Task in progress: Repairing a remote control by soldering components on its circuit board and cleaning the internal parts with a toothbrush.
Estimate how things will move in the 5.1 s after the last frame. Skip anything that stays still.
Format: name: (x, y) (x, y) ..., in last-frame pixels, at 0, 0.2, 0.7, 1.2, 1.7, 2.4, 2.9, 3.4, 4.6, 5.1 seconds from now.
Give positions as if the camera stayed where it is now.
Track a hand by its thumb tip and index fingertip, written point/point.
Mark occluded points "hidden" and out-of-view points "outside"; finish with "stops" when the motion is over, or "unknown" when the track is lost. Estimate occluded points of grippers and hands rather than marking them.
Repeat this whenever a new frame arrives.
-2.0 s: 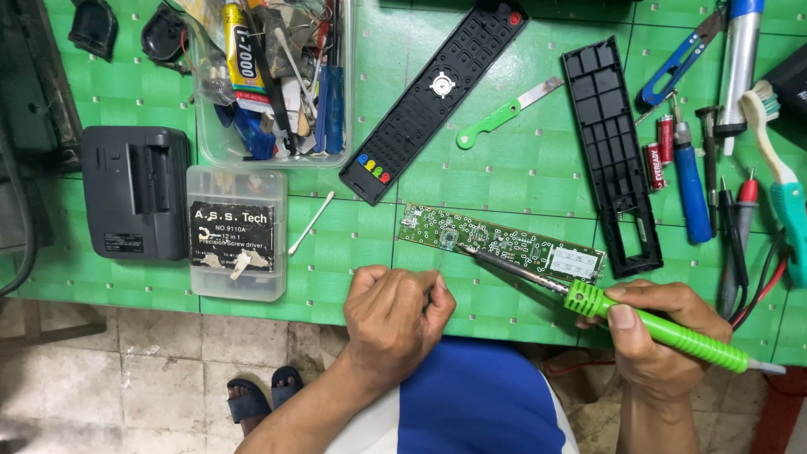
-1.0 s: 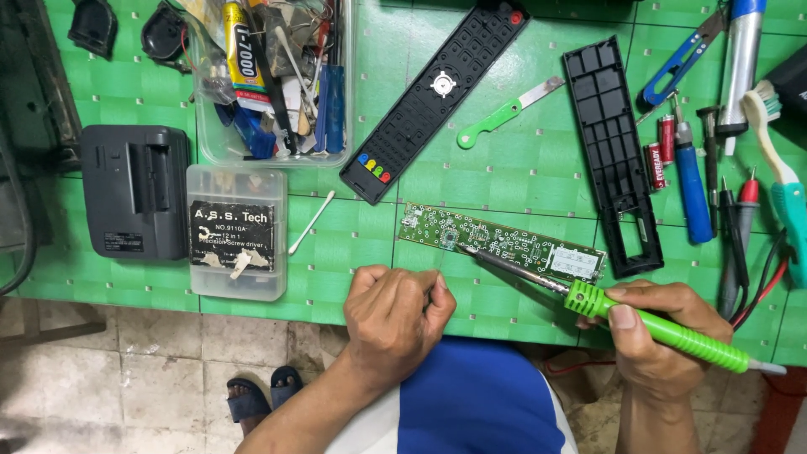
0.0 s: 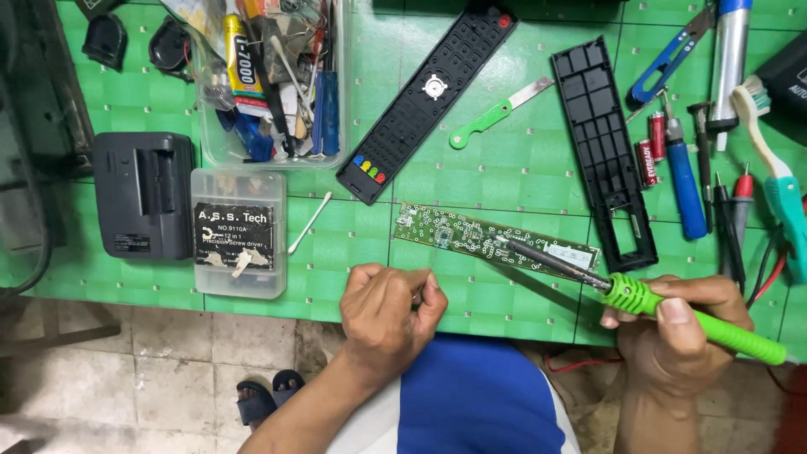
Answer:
green soldering iron: (643, 300) (650, 301) (685, 295) (689, 279) (686, 268) outside outside outside stops
blue and yellow solder spool: hidden hidden (381, 304) (387, 304) (398, 308) (357, 292) (344, 291) (373, 285) (341, 266) (339, 262)
left hand: (431, 273)/(422, 284) (431, 278)/(423, 286) (421, 278)/(412, 275) (425, 274)/(416, 271) (426, 271)/(415, 276) (393, 261)/(387, 260) (377, 263)/(371, 253) (396, 261)/(390, 261) (378, 229)/(346, 201) (369, 231)/(334, 200)
right hand: (666, 304)/(659, 296) (670, 306)/(664, 297) (710, 301)/(692, 292) (723, 292)/(701, 282) (735, 285)/(710, 277) outside outside outside (789, 285)/(785, 271) (704, 232)/(695, 220)

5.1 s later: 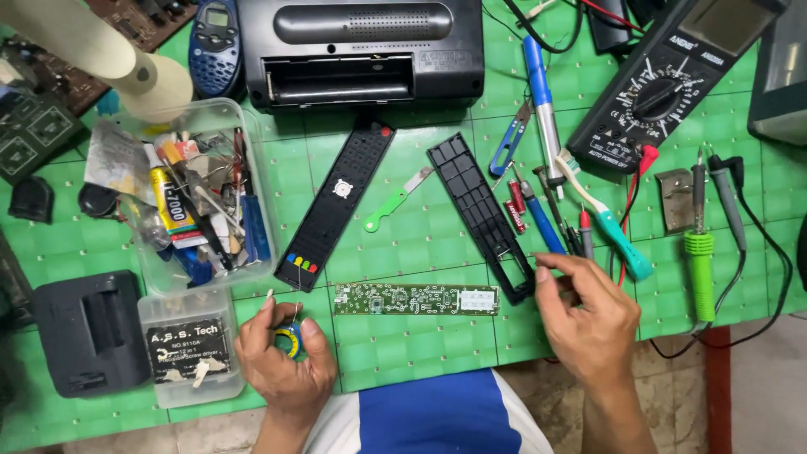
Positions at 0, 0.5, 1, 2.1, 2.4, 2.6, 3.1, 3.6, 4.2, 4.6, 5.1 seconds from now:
green remote circuit board: (416, 300) (416, 300) (413, 300) (407, 298) (408, 300) (407, 298) (405, 303) (412, 292) (392, 294) stops
left hand: (302, 321)/(267, 304) (291, 366)/(257, 344) (336, 434)/(324, 408) (359, 397)/(353, 387) (411, 364)/(412, 360) (411, 356)/(419, 340) (416, 345)/(431, 330) (410, 336)/(417, 315) (374, 299)/(422, 274) (369, 297)/(424, 284) (371, 297)/(424, 296)
right hand: (545, 269)/(539, 260) (450, 299)/(458, 276) (456, 328)/(465, 297) (452, 323)/(455, 286) (455, 323)/(458, 285) (455, 323)/(456, 292) (455, 325)/(455, 303) (473, 311)/(467, 305) (428, 328)/(423, 322) (420, 333)/(411, 311) (455, 326)/(449, 326)

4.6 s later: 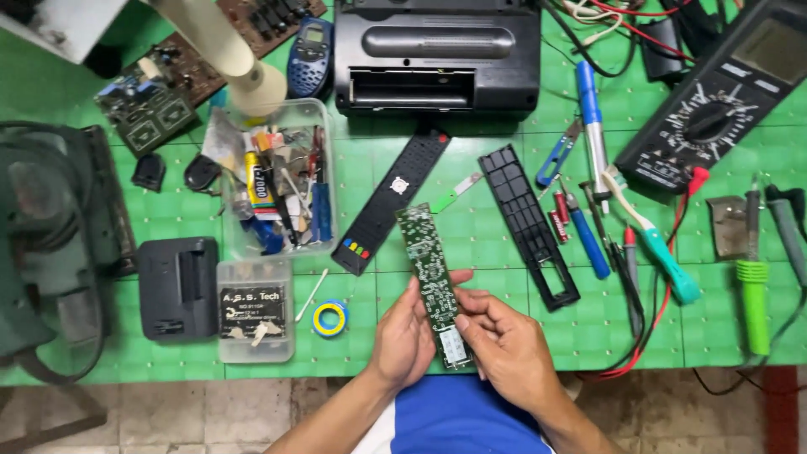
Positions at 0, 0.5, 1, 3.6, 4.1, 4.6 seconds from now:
green remote circuit board: (435, 285) (434, 289) (436, 311) (435, 299) (434, 299) (447, 290)
left hand: (416, 280)/(467, 274) (417, 280)/(466, 286) (421, 298)/(467, 316) (419, 286)/(469, 298) (418, 285)/(468, 290) (430, 277)/(474, 271)
right hand: (459, 320)/(452, 300) (494, 317)/(487, 318) (506, 315)/(500, 314) unknown

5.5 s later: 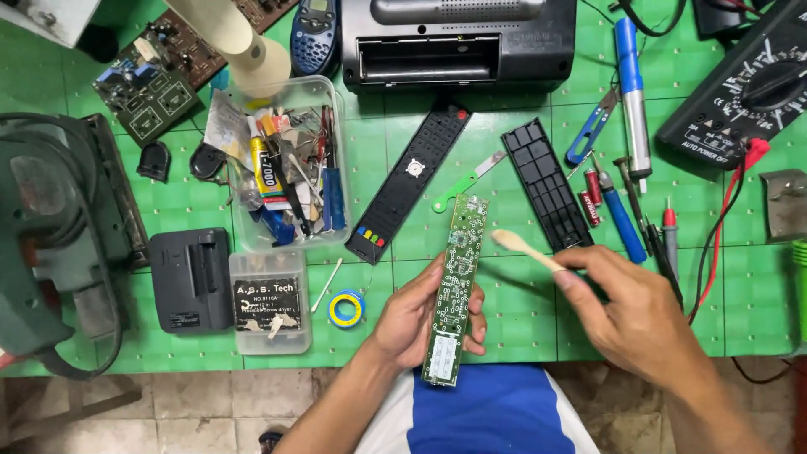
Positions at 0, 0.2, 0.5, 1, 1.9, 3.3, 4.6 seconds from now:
teal and white toothbrush: (574, 277) (531, 277) (578, 274) (562, 274) (555, 279) (569, 253) (556, 246)
right hand: (561, 279)/(556, 263) (519, 279)/(515, 264) (560, 278)/(557, 266) (553, 272)/(549, 260) (545, 283)/(540, 269) (555, 247)/(552, 240) (542, 254)/(540, 241)

